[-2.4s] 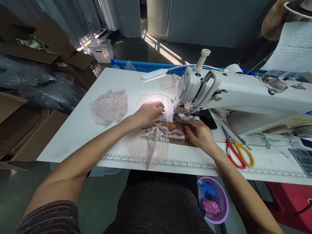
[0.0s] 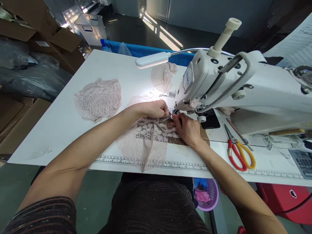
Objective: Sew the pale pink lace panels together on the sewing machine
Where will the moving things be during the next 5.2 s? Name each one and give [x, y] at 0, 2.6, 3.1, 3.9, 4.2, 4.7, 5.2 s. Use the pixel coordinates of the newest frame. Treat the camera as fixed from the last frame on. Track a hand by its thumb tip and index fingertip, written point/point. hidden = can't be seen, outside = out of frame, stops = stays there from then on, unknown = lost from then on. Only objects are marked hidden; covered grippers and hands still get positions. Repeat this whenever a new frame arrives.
pale pink lace panel: [145, 141] [156, 126] stops
blue thread snips: [173, 116] [202, 129] stops
right hand: [174, 115]/[176, 121] [172, 139]/[166, 130] [173, 135]/[165, 129] [176, 130]/[169, 124] [182, 134]/[175, 134] [181, 132]/[172, 128] [179, 132]/[169, 124]

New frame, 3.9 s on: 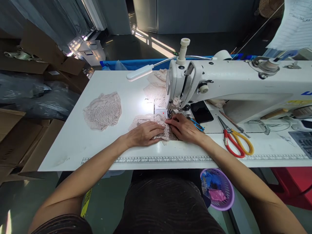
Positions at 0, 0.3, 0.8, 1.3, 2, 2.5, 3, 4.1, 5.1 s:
left hand: [161, 138]/[164, 135] [160, 133]/[164, 129] [163, 140]/[164, 138] [164, 141]/[165, 139] [167, 139]/[166, 124] [166, 138]/[164, 124] [167, 133]/[166, 123] [166, 129]/[168, 119] [166, 130]/[168, 120]
right hand: [171, 128]/[165, 123] [177, 130]/[171, 132] [176, 129]/[167, 126] [174, 129]/[165, 124] [175, 134]/[166, 133] [174, 134]/[166, 133] [175, 134]/[166, 132] [173, 132]/[166, 128] [173, 132]/[165, 128]

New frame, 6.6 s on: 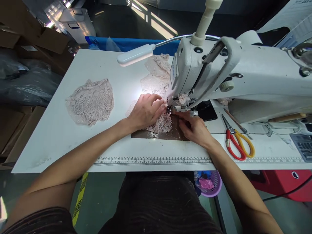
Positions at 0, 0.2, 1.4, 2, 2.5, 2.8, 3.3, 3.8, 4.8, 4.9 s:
left hand: [163, 111]/[163, 106] [155, 107]/[158, 103] [163, 127]/[164, 125] [164, 130]/[166, 125] [164, 129]/[164, 131] [165, 131]/[165, 131] [166, 131]/[166, 130] [164, 123]/[165, 123] [166, 130]/[167, 130] [166, 130]/[166, 130]
right hand: [180, 122]/[173, 113] [180, 123]/[173, 118] [174, 132]/[166, 129] [176, 132]/[166, 129] [177, 124]/[169, 118] [176, 126]/[167, 121] [178, 127]/[168, 124] [176, 131]/[166, 128] [177, 129]/[166, 123] [177, 128]/[166, 124]

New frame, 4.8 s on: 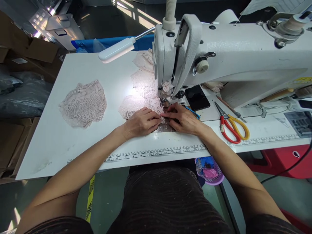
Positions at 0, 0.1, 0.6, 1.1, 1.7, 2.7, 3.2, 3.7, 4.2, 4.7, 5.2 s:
pale pink lace panel: [142, 110] [142, 110] [141, 109] [139, 107] [140, 107] [140, 100] [138, 97] [141, 94] stops
pale pink lace panel: [83, 104] [83, 104] [83, 104] [83, 104] [83, 104] [83, 104] [83, 104] [83, 104] [86, 105] [139, 134] [138, 130]
left hand: [160, 123]/[160, 123] [160, 123]/[160, 123] [162, 128]/[161, 123] [161, 127]/[161, 117] [160, 125]/[161, 113] [158, 122]/[161, 107] [155, 114]/[159, 103] [148, 104]/[153, 103] [92, 113]/[91, 115] [134, 125]/[137, 125] [130, 115]/[129, 118]
right hand: [170, 121]/[159, 117] [171, 120]/[160, 117] [169, 121]/[160, 117] [167, 117]/[160, 112] [167, 116]/[161, 110] [174, 99]/[172, 109] [173, 115]/[171, 104] [174, 121]/[171, 108] [172, 126]/[168, 113] [172, 124]/[167, 114] [172, 123]/[166, 116]

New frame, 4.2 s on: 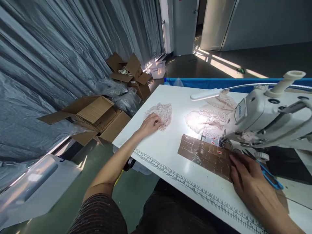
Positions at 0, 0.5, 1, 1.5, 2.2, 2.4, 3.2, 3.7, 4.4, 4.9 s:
pale pink lace panel: [160, 116] [192, 158] [188, 153] [209, 174] [198, 153] [197, 150] stops
left hand: [163, 123]/[160, 124] [193, 148]/[193, 149] [189, 137]/[186, 138] [218, 167]/[225, 164] [217, 169]/[221, 152] [212, 181]/[223, 151] [213, 162]/[211, 163] [214, 164]/[216, 165] [212, 162]/[212, 164] [212, 164]/[215, 166]
right hand: [232, 171]/[229, 154] [231, 169]/[228, 154] [233, 169]/[226, 156] [214, 178]/[207, 172] [226, 155]/[227, 157] [229, 159]/[229, 156] [229, 159]/[219, 148] [229, 160]/[218, 148] [237, 161]/[224, 148] [236, 163]/[223, 150]

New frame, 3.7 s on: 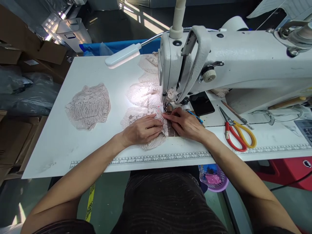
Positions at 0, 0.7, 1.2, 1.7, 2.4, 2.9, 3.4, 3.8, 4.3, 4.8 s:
pale pink lace panel: [145, 128] [144, 128] [145, 128] [145, 128] [146, 128] [145, 128] [145, 128] [145, 127] [144, 122] [145, 122]
left hand: [161, 133]/[163, 133] [160, 132]/[161, 133] [161, 134]/[163, 133] [161, 134]/[165, 133] [161, 125]/[162, 118] [161, 126]/[162, 115] [162, 126]/[162, 116] [161, 124]/[163, 114] stops
right hand: [172, 123]/[163, 117] [176, 121]/[167, 114] [177, 122]/[166, 116] [175, 127]/[162, 122] [174, 129]/[164, 127] [173, 129]/[164, 126] [173, 129]/[164, 126] [173, 129]/[163, 126] [170, 127]/[162, 122] [170, 127]/[163, 121]

